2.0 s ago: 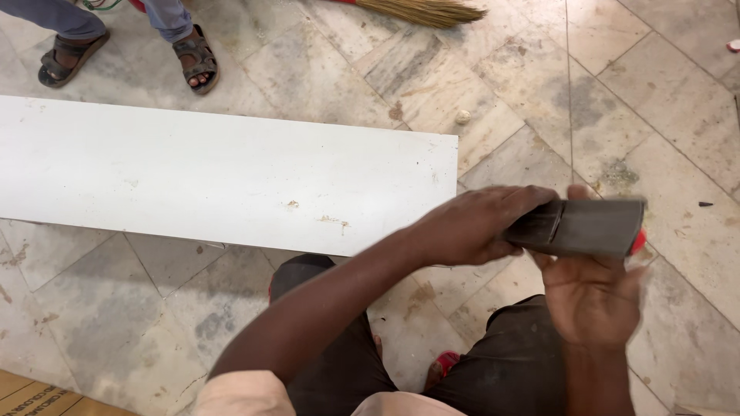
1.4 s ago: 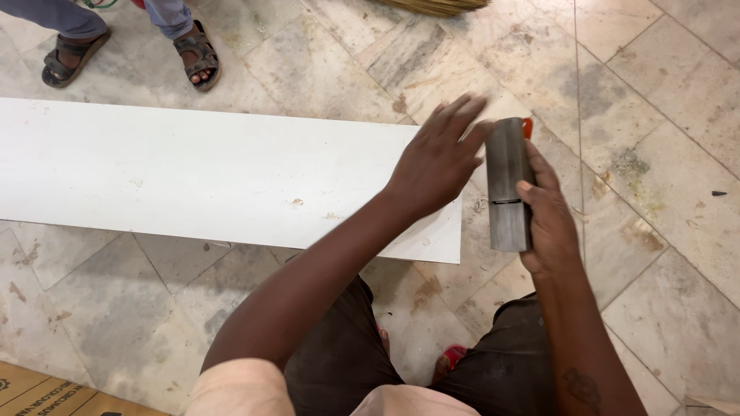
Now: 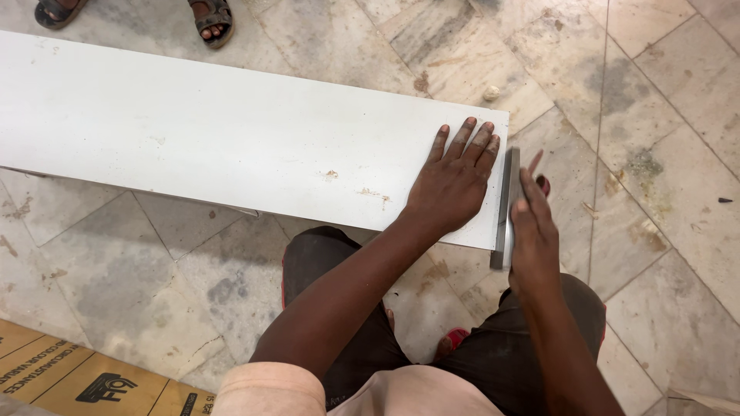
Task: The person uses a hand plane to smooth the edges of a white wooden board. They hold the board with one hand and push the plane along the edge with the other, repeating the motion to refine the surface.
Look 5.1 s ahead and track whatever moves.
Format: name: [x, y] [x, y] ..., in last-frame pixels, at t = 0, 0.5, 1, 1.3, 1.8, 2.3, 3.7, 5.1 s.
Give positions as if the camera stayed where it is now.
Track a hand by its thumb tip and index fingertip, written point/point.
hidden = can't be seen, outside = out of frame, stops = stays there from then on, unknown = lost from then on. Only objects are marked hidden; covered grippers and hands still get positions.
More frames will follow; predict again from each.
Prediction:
metal hand plane with red handles: [508, 209] [515, 174] [516, 168] [507, 242] [512, 205] [516, 172] [506, 323] [512, 300]
left hand: [482, 171]/[493, 138] [483, 174]/[495, 140] [482, 175]/[495, 141] [481, 173]/[494, 138] [484, 174]/[496, 138] [483, 175]/[496, 140] [484, 277]/[496, 221] [423, 261]/[410, 241]
right hand: [522, 203]/[523, 178] [525, 164]/[521, 140] [527, 154]/[525, 131] [521, 234]/[521, 207] [525, 193]/[526, 172] [526, 157]/[524, 134] [527, 320]/[517, 289] [534, 296]/[524, 270]

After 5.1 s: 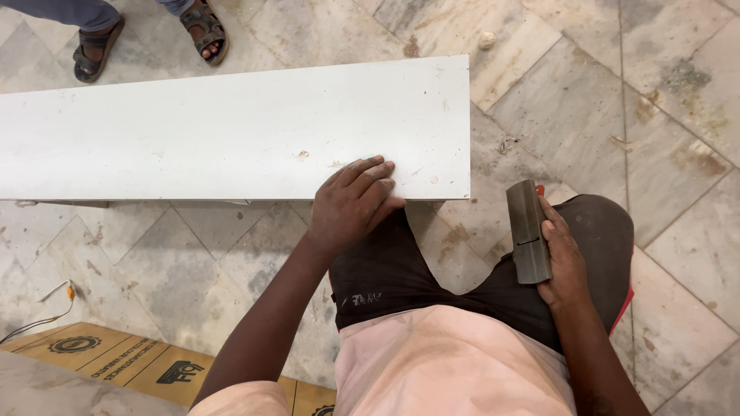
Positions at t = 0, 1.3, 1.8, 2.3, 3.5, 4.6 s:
metal hand plane with red handles: [528, 232] [468, 178] [337, 83] [343, 56] [468, 141] [469, 142]
left hand: [405, 201]/[390, 185] [424, 193]/[415, 155] [341, 64]/[321, 61] [346, 41]/[324, 47] [474, 145]/[449, 145] [464, 147]/[448, 147]
right hand: [548, 222]/[538, 200] [511, 178]/[510, 148] [388, 110]/[388, 87] [384, 81]/[352, 71] [361, 107]/[337, 113] [371, 121]/[352, 135]

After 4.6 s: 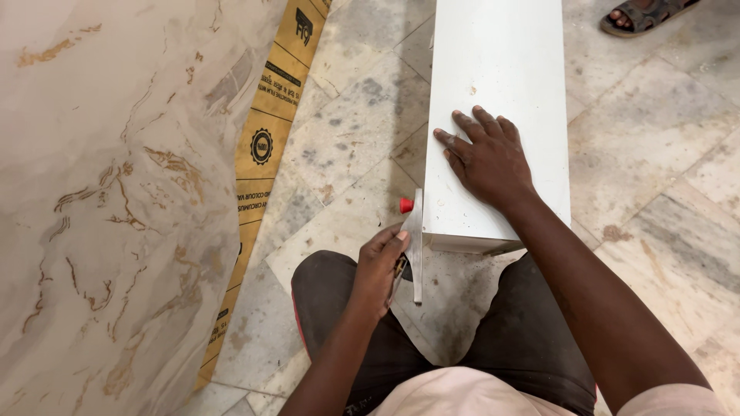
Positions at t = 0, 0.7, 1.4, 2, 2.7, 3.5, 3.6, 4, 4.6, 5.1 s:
metal hand plane with red handles: [412, 243] [416, 243] [420, 191] [414, 255] [412, 246] [413, 237] [418, 217] [414, 244] [418, 168] [411, 237]
left hand: [403, 234]/[413, 225] [407, 233]/[414, 226] [412, 178]/[408, 172] [403, 246]/[413, 235] [403, 233]/[413, 225] [403, 222]/[411, 218] [408, 201]/[417, 199] [404, 230]/[411, 225] [410, 152]/[416, 152] [401, 225]/[411, 220]

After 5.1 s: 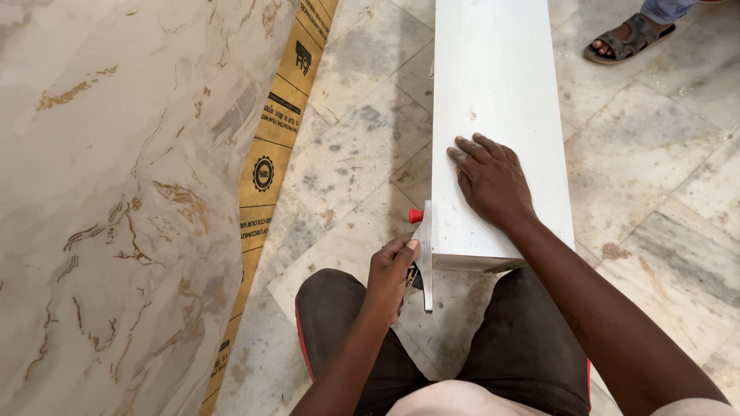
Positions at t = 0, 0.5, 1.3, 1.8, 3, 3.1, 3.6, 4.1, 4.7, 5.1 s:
metal hand plane with red handles: [423, 253] [425, 153] [470, 111] [524, 162] [521, 164] [517, 165] [515, 163] [513, 170] [511, 171] [480, 229]
left hand: [414, 241]/[421, 235] [417, 136]/[421, 133] [489, 118]/[463, 89] [448, 201]/[460, 190] [442, 203]/[451, 202] [443, 200]/[450, 204] [439, 219]/[457, 206] [442, 228]/[456, 212] [445, 239]/[448, 207] [441, 263]/[459, 190]
right hand: [459, 172]/[452, 153] [459, 173]/[453, 155] [444, 180]/[493, 119] [575, 186]/[530, 175] [574, 177]/[525, 172] [567, 179]/[522, 173] [566, 177]/[518, 172] [565, 178]/[518, 168] [558, 179]/[516, 165] [486, 214]/[456, 212]

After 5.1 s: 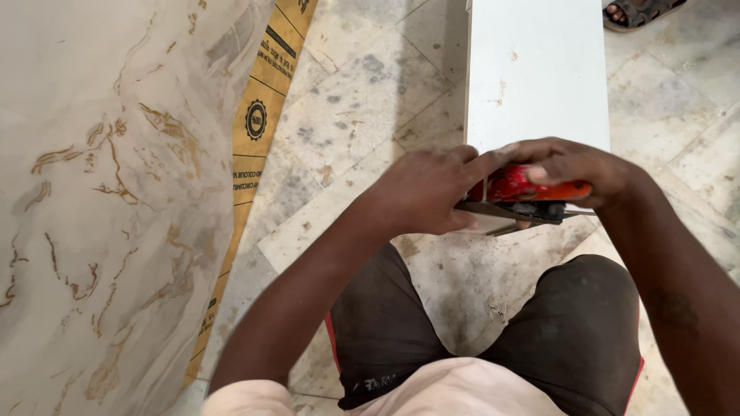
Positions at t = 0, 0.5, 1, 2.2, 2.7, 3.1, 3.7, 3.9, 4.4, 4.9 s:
metal hand plane with red handles: [516, 194] [434, 163] [448, 158] [449, 192] [447, 177] [444, 176] [450, 193] [448, 173] [444, 189] [447, 203]
left hand: [466, 230]/[494, 150] [446, 166]/[433, 156] [455, 155]/[450, 153] [457, 193]/[448, 183] [454, 178]/[444, 171] [452, 180]/[435, 181] [458, 192]/[448, 184] [460, 169]/[446, 167] [454, 193]/[439, 194] [458, 197]/[447, 191]
right hand: [531, 175]/[487, 175] [478, 126]/[481, 105] [482, 124]/[479, 111] [482, 128]/[479, 112] [481, 129]/[479, 112] stops

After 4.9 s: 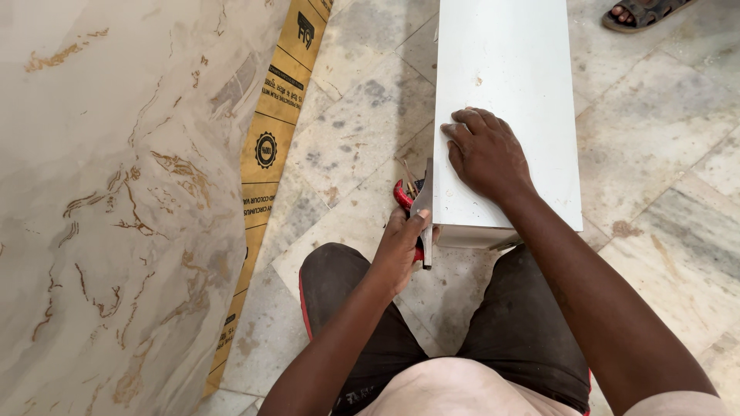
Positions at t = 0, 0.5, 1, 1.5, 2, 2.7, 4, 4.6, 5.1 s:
metal hand plane with red handles: [422, 211] [414, 230] [488, 315] [518, 340] [537, 324] [539, 325] [535, 310] [558, 291] [551, 306]
left hand: [427, 206]/[427, 200] [418, 230]/[414, 217] [456, 322]/[486, 287] [471, 246]/[477, 197] [466, 229]/[462, 209] [576, 234]/[563, 221] [433, 225]/[440, 208] [460, 230]/[435, 209] [496, 223]/[474, 192]
right hand: [450, 145]/[447, 129] [450, 144]/[447, 131] [481, 362]/[502, 305] [526, 364]/[522, 324] [561, 349]/[537, 313] [564, 349]/[534, 314] [555, 332]/[529, 299] [567, 326]/[566, 287] [571, 334]/[549, 295]

